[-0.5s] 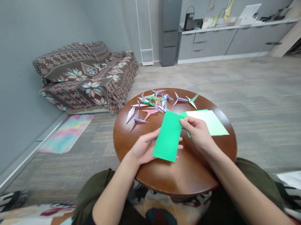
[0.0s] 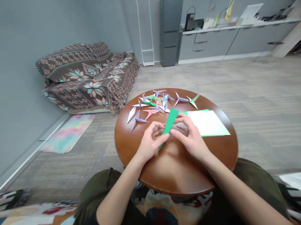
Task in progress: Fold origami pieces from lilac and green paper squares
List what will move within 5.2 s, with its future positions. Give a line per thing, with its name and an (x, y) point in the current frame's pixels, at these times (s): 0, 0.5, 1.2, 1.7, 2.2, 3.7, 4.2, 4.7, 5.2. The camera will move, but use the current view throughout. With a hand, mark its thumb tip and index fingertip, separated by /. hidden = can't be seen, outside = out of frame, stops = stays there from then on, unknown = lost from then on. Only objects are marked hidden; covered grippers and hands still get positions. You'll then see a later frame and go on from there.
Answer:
green paper square: (169, 127) (170, 131) (174, 124) (165, 127) (175, 120) (161, 133) (170, 147) (175, 148) (175, 149)
left hand: (171, 135)/(163, 130) (177, 144)/(173, 122) (160, 126)/(162, 123) (154, 121)/(164, 117) (161, 123)/(167, 116) (162, 126)/(164, 128) (169, 131)/(168, 132) (170, 133)/(167, 129) (169, 133)/(167, 127)
right hand: (170, 130)/(173, 124) (170, 130)/(175, 137) (178, 122)/(175, 120) (176, 136)/(161, 121) (177, 123)/(179, 111) (169, 138)/(167, 117) (170, 135)/(170, 139) (171, 135)/(174, 138) (171, 136)/(170, 136)

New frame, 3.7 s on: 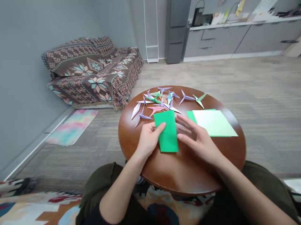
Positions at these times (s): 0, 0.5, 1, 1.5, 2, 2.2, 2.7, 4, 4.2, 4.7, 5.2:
green paper square: (167, 131) (176, 145) (180, 147) (181, 147) (180, 148) (180, 148) (181, 148) (181, 148) (176, 146) (179, 143) (180, 140)
left hand: (169, 123)/(170, 126) (176, 129)/(174, 130) (176, 131)/(173, 127) (175, 130)/(172, 124) (175, 131)/(171, 127) (175, 131)/(171, 127) (175, 130)/(172, 127) (174, 130)/(171, 125) (170, 128)/(168, 123) (174, 144)/(175, 139) (175, 144)/(173, 137)
right hand: (176, 136)/(173, 115) (177, 133)/(176, 137) (177, 133)/(179, 137) (177, 134)/(176, 134) (176, 136)/(174, 134) (176, 135)/(175, 135) (176, 134)/(175, 136) (177, 134)/(176, 136) (176, 135)/(178, 138) (177, 133)/(181, 136) (181, 141)/(185, 134)

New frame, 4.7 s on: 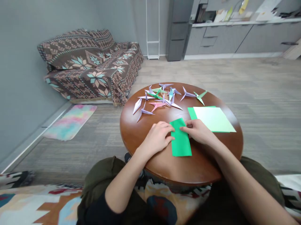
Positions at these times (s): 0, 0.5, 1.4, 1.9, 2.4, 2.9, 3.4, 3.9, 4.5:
left hand: (175, 138)/(176, 134) (176, 139)/(174, 132) (178, 143)/(174, 132) (178, 143)/(175, 131) (178, 143)/(175, 132) (179, 148)/(175, 132) stops
right hand: (178, 128)/(181, 131) (182, 135)/(186, 129) (185, 139)/(190, 134) (186, 139)/(189, 134) (185, 140)/(189, 134) (185, 135)/(180, 126) (183, 135)/(175, 126) stops

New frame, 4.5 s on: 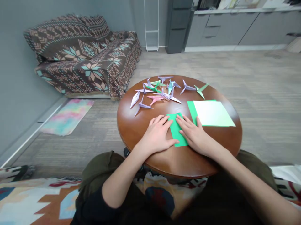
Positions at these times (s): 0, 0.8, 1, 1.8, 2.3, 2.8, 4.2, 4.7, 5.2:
left hand: (178, 142)/(174, 122) (169, 120)/(166, 114) (169, 120)/(167, 114) (170, 121)/(169, 118) (177, 138)/(176, 119) (177, 141)/(175, 119) (179, 139)/(172, 123) (180, 139)/(174, 124) (181, 138)/(184, 129)
right hand: (180, 130)/(175, 120) (181, 130)/(174, 119) (181, 130)/(174, 120) (178, 133)/(175, 120) (176, 136)/(174, 119) (178, 135)/(176, 121) (178, 130)/(178, 116) (186, 137)/(179, 129) (190, 137)/(185, 129)

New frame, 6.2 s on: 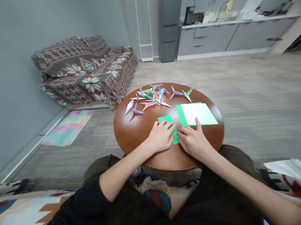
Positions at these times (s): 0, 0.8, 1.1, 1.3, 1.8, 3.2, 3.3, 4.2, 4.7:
green paper square: (169, 129) (169, 128) (169, 128) (169, 128) (168, 128) (170, 130) (170, 130) (159, 123) (165, 123)
left hand: (175, 135)/(176, 127) (177, 139)/(176, 128) (176, 140)/(175, 127) (175, 139)/(173, 124) (175, 137)/(173, 120) (173, 135)/(177, 129) (173, 135)/(176, 132) (164, 126)/(164, 119) (159, 116)/(159, 116)
right hand: (179, 135)/(179, 137) (176, 145)/(173, 136) (174, 140)/(172, 130) (173, 138)/(172, 129) (171, 130)/(169, 123) (185, 154)/(181, 153) (190, 140)/(182, 137) (176, 119)/(173, 111) (173, 117)/(173, 120)

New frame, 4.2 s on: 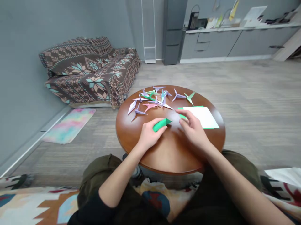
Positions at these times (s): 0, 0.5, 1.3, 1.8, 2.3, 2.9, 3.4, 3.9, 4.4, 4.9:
green paper square: (161, 124) (167, 124) (170, 134) (167, 133) (167, 128) (169, 132) (171, 130) (175, 111) (167, 116) (165, 117)
left hand: (166, 127)/(166, 121) (162, 117)/(161, 117) (166, 127)/(170, 128) (163, 126)/(165, 128) (164, 121)/(163, 123) (163, 129)/(165, 130) (160, 128)/(160, 130) (167, 119)/(168, 121) (167, 120)/(159, 114) (164, 121)/(160, 116)
right hand: (178, 120)/(175, 113) (176, 119)/(175, 122) (172, 126)/(172, 129) (174, 127)/(173, 129) (177, 119)/(176, 116) (175, 123)/(176, 127) (177, 121)/(179, 124) (187, 106)/(187, 110) (174, 116)/(174, 120) (175, 114)/(172, 113)

